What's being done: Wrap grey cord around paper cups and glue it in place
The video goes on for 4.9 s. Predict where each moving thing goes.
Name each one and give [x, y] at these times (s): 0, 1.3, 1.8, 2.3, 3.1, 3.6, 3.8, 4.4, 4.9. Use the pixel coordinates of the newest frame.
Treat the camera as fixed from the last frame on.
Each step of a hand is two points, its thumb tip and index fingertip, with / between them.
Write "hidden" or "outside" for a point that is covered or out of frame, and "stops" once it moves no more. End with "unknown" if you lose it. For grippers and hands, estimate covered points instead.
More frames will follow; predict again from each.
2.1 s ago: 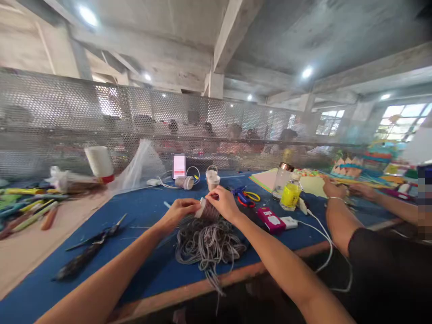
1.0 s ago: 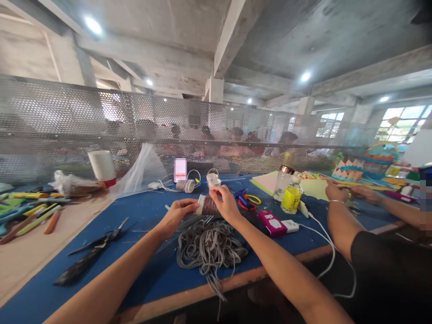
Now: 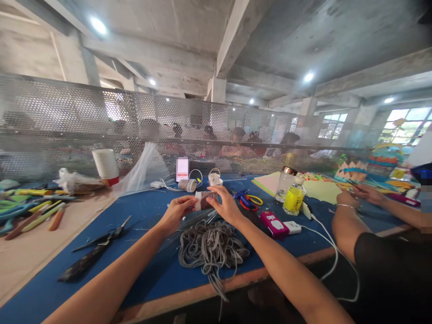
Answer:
cord-wrapped paper cup with white trim: [205, 200] [202, 195] [201, 195] [198, 193] stops
blue hot glue gun: [242, 196] [240, 195] [241, 192] [244, 179] [212, 194] stops
left hand: [198, 201]/[200, 201] [195, 198]/[197, 198] [194, 197]/[196, 197] [192, 195]/[194, 195] stops
right hand: [210, 199]/[208, 189] [241, 200]/[247, 194] [242, 196]/[247, 192] [241, 179]/[239, 183] [208, 201]/[210, 201] [207, 203]/[208, 197] stops

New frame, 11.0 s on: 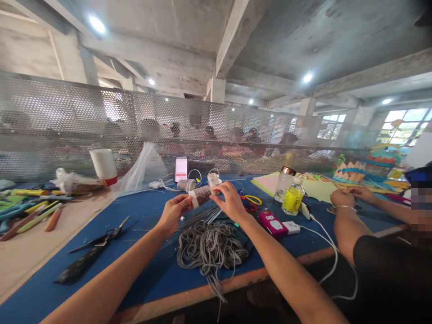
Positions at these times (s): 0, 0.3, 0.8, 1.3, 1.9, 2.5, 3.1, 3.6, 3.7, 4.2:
cord-wrapped paper cup with white trim: [200, 195] [202, 199] [203, 200] [205, 205] [208, 207] [209, 209] stops
left hand: [193, 198]/[193, 199] [196, 200]/[197, 201] [198, 201]/[199, 202] [201, 204]/[202, 206] [204, 207]/[204, 211] [204, 208]/[205, 211] stops
right hand: [213, 196]/[214, 190] [209, 203]/[209, 199] stops

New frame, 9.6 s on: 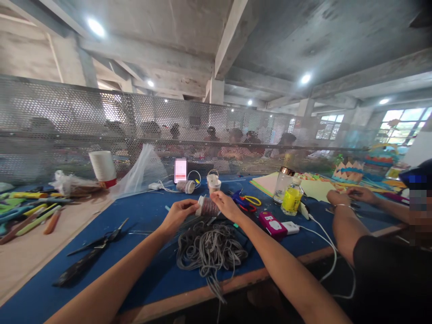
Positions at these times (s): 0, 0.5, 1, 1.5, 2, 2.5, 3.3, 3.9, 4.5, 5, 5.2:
cord-wrapped paper cup with white trim: [207, 207] [205, 204] [205, 207] [204, 206] [202, 201] [200, 201] [200, 197] [203, 203] [200, 200] [194, 192] [193, 192]
blue hot glue gun: [239, 198] [239, 198] [239, 198] [239, 198] [239, 198] [237, 197] [243, 181] [216, 187] [211, 188] [212, 191] [210, 194]
left hand: [200, 206]/[202, 207] [196, 201]/[198, 203] [202, 208]/[202, 212] [199, 205]/[200, 208] [195, 202]/[197, 205] [195, 202]/[196, 205] [193, 199]/[194, 201] [200, 205]/[201, 205] [196, 202]/[198, 202] [189, 197]/[190, 196] [187, 196]/[187, 195]
right hand: [212, 196]/[211, 198] [205, 208]/[206, 196] [208, 201]/[204, 199] [207, 202]/[208, 202] [232, 185]/[230, 186] [238, 203]/[243, 196] [239, 184]/[242, 183] [211, 195]/[208, 191] [209, 198]/[205, 193] [208, 200]/[207, 198] [206, 203]/[207, 200]

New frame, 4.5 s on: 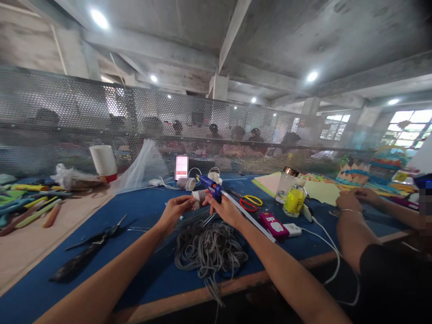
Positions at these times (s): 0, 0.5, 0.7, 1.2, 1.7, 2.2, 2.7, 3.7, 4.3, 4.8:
cord-wrapped paper cup with white trim: [200, 198] [195, 190] stops
blue hot glue gun: [212, 187] [212, 190] [211, 193] [209, 196] [208, 196] [208, 197] [208, 198] [209, 198] stops
left hand: [196, 200]/[198, 200] [189, 194]/[189, 193] [187, 194]/[187, 193] [185, 192]/[185, 192] [185, 191]/[186, 191] [184, 191]/[185, 191] [184, 191]/[185, 191] [186, 191]/[187, 192] [187, 193]/[188, 193] [189, 194]/[189, 194]
right hand: [209, 197]/[205, 191] [208, 199]/[208, 196] [206, 201]/[207, 198] [205, 204]/[205, 200] [205, 205]/[206, 201] [204, 205]/[206, 202] [204, 205]/[207, 203] [205, 205]/[207, 201] stops

